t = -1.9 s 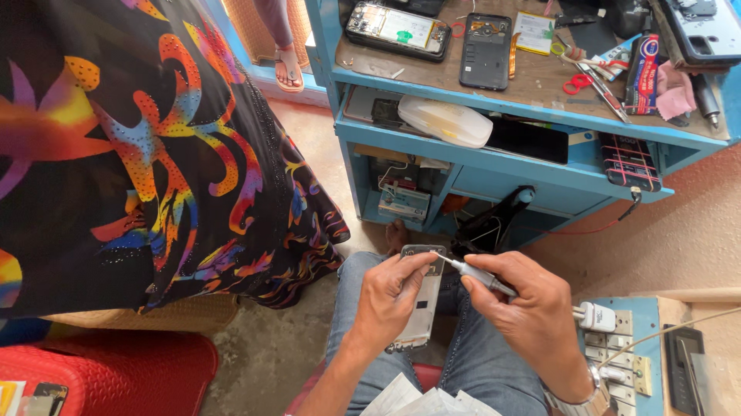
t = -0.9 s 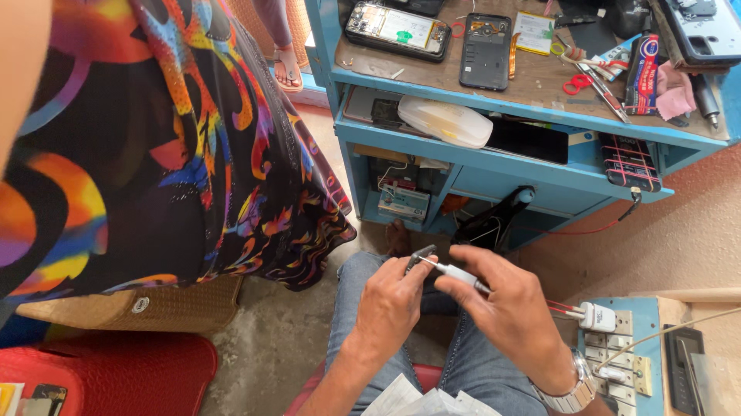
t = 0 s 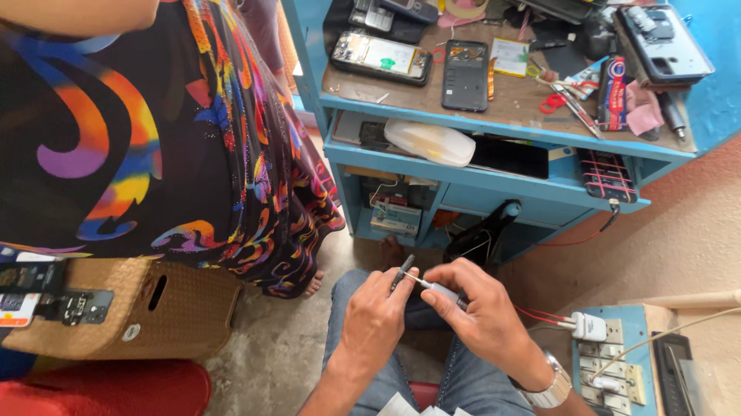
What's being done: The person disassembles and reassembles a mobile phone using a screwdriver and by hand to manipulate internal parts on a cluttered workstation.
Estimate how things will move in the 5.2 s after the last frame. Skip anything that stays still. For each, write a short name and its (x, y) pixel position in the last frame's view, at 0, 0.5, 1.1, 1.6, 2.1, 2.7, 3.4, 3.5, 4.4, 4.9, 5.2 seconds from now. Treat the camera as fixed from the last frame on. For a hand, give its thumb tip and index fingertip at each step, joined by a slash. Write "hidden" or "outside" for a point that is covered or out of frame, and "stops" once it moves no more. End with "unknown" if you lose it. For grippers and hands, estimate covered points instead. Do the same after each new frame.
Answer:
opened phone with silver chassis: (401, 275) (402, 274) (403, 273) (406, 264) (402, 297) (405, 294) (418, 309) (418, 313) (412, 326) (411, 324) (405, 320)
small silver screwdriver: (442, 292) (430, 285) (435, 283) (448, 277) (503, 102) (496, 105) (457, 292) (457, 294) (454, 301) (455, 302) (476, 297)
left hand: (402, 294)/(413, 266) (401, 295)/(413, 266) (406, 288)/(415, 265) (407, 276)/(412, 260) (395, 268)/(400, 256) (389, 262)/(397, 247) (407, 277)/(415, 267) (408, 279)/(416, 271) (410, 287)/(418, 285) (413, 290)/(420, 284) (407, 287)/(410, 274)
right hand: (431, 290)/(430, 277) (430, 286)/(427, 281) (430, 286)/(427, 272) (437, 281)/(438, 269) (489, 101)/(497, 92) (482, 107)/(490, 99) (440, 297)/(444, 275) (440, 299)/(443, 278) (439, 310)/(439, 284) (441, 309)/(441, 286) (460, 299)/(467, 280)

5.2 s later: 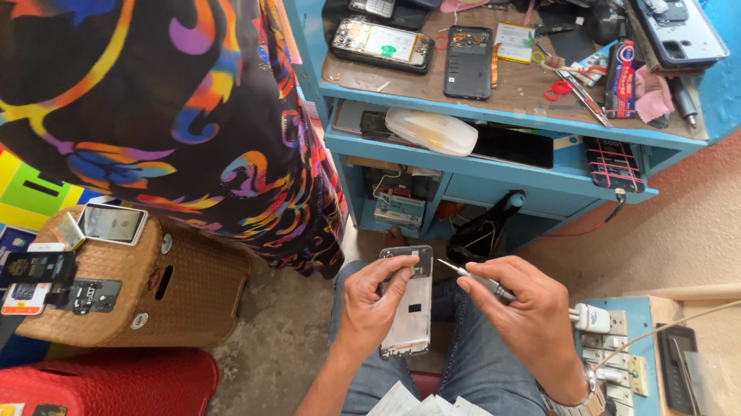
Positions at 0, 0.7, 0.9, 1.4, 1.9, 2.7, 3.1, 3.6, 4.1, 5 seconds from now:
opened phone with silver chassis: (409, 304) (415, 300) (417, 294) (413, 267) (411, 267) (412, 266) (406, 296) (388, 310) (388, 298) (413, 295)
small silver screwdriver: (479, 281) (472, 276) (475, 275) (455, 269) (461, 275) (462, 274) (471, 263) (524, 73) (474, 49) (434, 279)
left hand: (411, 272)/(414, 259) (411, 281)/(421, 263) (412, 284)/(424, 264) (413, 288)/(424, 265) (412, 288)/(423, 265) (413, 287)/(424, 265) (401, 277)/(407, 258) (375, 284)/(381, 271) (377, 279)/(380, 267) (405, 275)/(411, 263)
right hand: (463, 283)/(471, 264) (455, 279)/(462, 261) (457, 273)/(466, 259) (453, 272)/(455, 259) (451, 271)/(454, 260) (450, 269)/(455, 255) (458, 262)/(466, 254) (513, 75)/(516, 69) (465, 51)/(472, 40) (440, 282)/(437, 276)

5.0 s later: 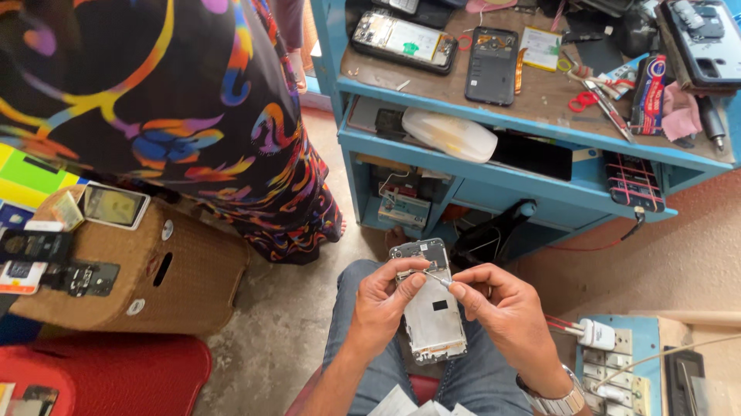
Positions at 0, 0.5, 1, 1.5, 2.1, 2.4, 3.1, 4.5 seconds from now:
opened phone with silver chassis: (428, 300) (424, 315) (422, 317) (422, 318) (420, 317) (418, 320) (412, 298) (410, 282)
small silver screwdriver: (450, 285) (468, 298) (467, 301) (467, 301) (472, 302) (446, 312) (439, 314) (434, 311)
left hand: (422, 280)/(428, 267) (420, 286)/(426, 282) (421, 290)/(425, 284) (422, 291)/(425, 287) (421, 292)/(416, 258) (418, 295)/(381, 236) (414, 297)/(379, 240) (411, 293)/(380, 242)
right hand: (457, 290)/(453, 283) (461, 305)/(461, 290) (458, 307)/(459, 292) (458, 306)/(459, 292) (458, 307)/(460, 290) (433, 316)/(437, 299) (424, 323)/(435, 297) (425, 312)/(427, 293)

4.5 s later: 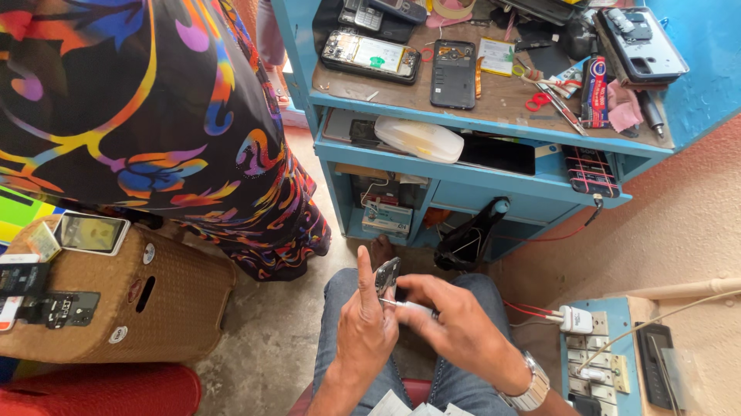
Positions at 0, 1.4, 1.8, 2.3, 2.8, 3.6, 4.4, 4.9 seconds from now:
opened phone with silver chassis: (388, 283) (392, 307) (396, 308) (406, 315) (392, 317) stops
small silver screwdriver: (412, 309) (451, 276) (474, 266) (446, 262) (519, 112) (474, 48) (498, 70) (522, 61)
orange and black flex cable: (478, 77) (478, 77) (478, 77) (478, 77) (478, 77) (478, 77) (483, 65) (502, 58)
left hand: (390, 295)/(356, 247) (387, 282)/(350, 237) (380, 273)/(359, 234) (398, 284)/(372, 241) (384, 285)/(365, 252) (380, 297)/(362, 269) stops
right hand: (404, 310)/(405, 292) (442, 283)/(440, 266) (478, 260)/(464, 254) (419, 272)/(425, 254) (500, 116)/(500, 110) (464, 59)/(468, 54) (485, 81)/(499, 82) (504, 72)/(512, 73)

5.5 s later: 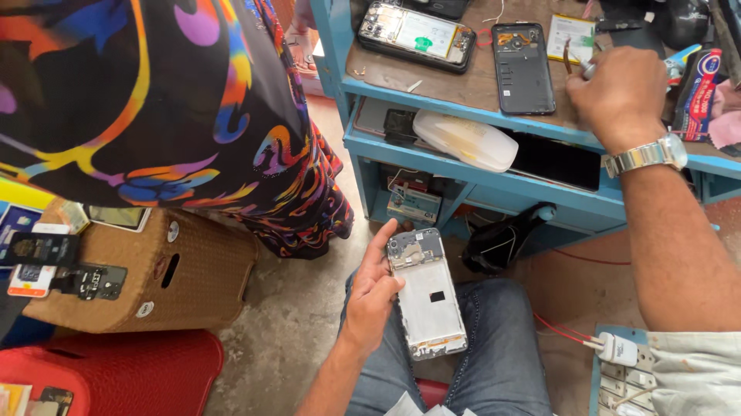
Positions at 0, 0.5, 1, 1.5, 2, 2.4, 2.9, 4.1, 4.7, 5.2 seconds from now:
opened phone with silver chassis: (427, 294) (424, 302) (423, 317) (425, 325) (420, 317) (418, 322) (421, 322) (430, 327) stops
small silver screwdriver: (585, 68) (557, 151) (469, 321) (448, 330) (423, 321) (430, 325) (441, 329) (456, 326) (447, 325) (447, 325)
orange and black flex cable: (567, 55) (574, 94) stops
left hand: (398, 282)/(395, 223) (412, 279)/(388, 227) (415, 306)/(421, 275) (424, 314)/(431, 285) (419, 312)/(423, 286) (420, 312)/(425, 291) (422, 313)/(430, 289) (431, 316)/(435, 288) stops
right hand: (578, 77)/(596, 80) (549, 169)/(550, 141) (456, 328)/(456, 308) (430, 332)/(432, 310) (425, 328)/(433, 324) (425, 337)/(423, 320) (423, 338)/(427, 307) (444, 335)/(443, 315) (431, 334)/(434, 313) (431, 335)/(434, 314)

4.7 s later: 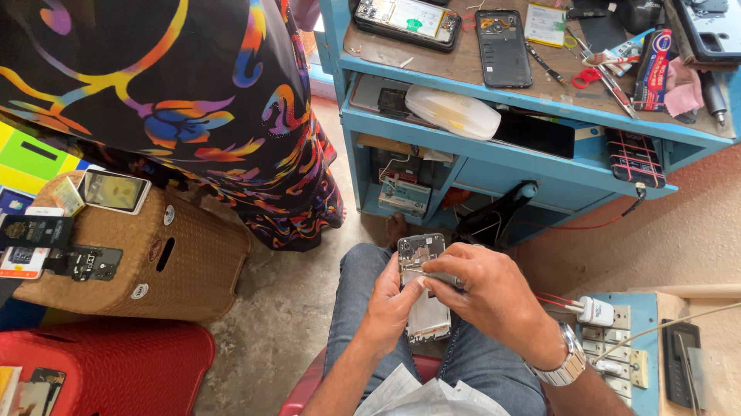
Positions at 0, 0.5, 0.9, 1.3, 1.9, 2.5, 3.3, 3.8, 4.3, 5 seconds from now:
small silver screwdriver: (440, 277) (440, 278) (427, 276) (436, 278) (525, 174) (496, 199) (457, 232) (446, 242) (444, 245) (442, 251)
left hand: (425, 277)/(428, 253) (425, 278)/(428, 253) (425, 278)/(428, 254) (425, 277)/(428, 252) (427, 281)/(432, 254) (413, 272)/(418, 245) (419, 245)/(427, 222) (420, 253)/(423, 227) (420, 254)/(424, 231) (420, 260)/(421, 242)
right hand: (426, 286)/(428, 268) (426, 288)/(428, 269) (426, 284)/(429, 271) (429, 284)/(430, 270) (513, 181)/(520, 166) (522, 55)/(523, 53) (447, 239)/(447, 218) (439, 251)/(439, 226) (438, 256)/(435, 229) (431, 265)/(434, 233)

